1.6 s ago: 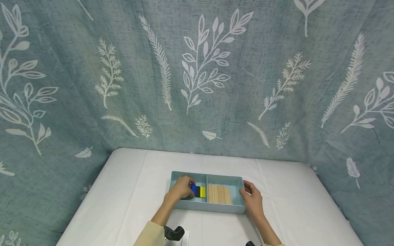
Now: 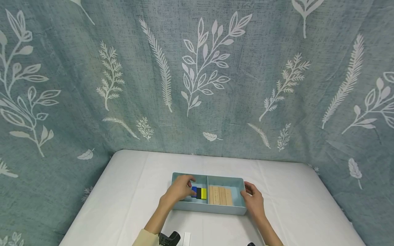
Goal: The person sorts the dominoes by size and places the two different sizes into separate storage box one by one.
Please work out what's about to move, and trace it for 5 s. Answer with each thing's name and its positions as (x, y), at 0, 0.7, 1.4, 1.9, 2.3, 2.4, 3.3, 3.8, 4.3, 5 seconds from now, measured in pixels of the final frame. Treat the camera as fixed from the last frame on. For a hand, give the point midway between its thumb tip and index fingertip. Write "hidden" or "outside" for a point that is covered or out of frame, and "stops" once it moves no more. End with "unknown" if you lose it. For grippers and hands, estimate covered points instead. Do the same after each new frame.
white domino: (187, 239) (187, 239) (187, 239) (187, 239) (187, 239) (187, 239) (186, 221) (184, 196) (190, 182) (189, 188)
left hand: (200, 185) (194, 206) (190, 231) (190, 233) (191, 235) (191, 235) (191, 219) (189, 195) (195, 181) (194, 186)

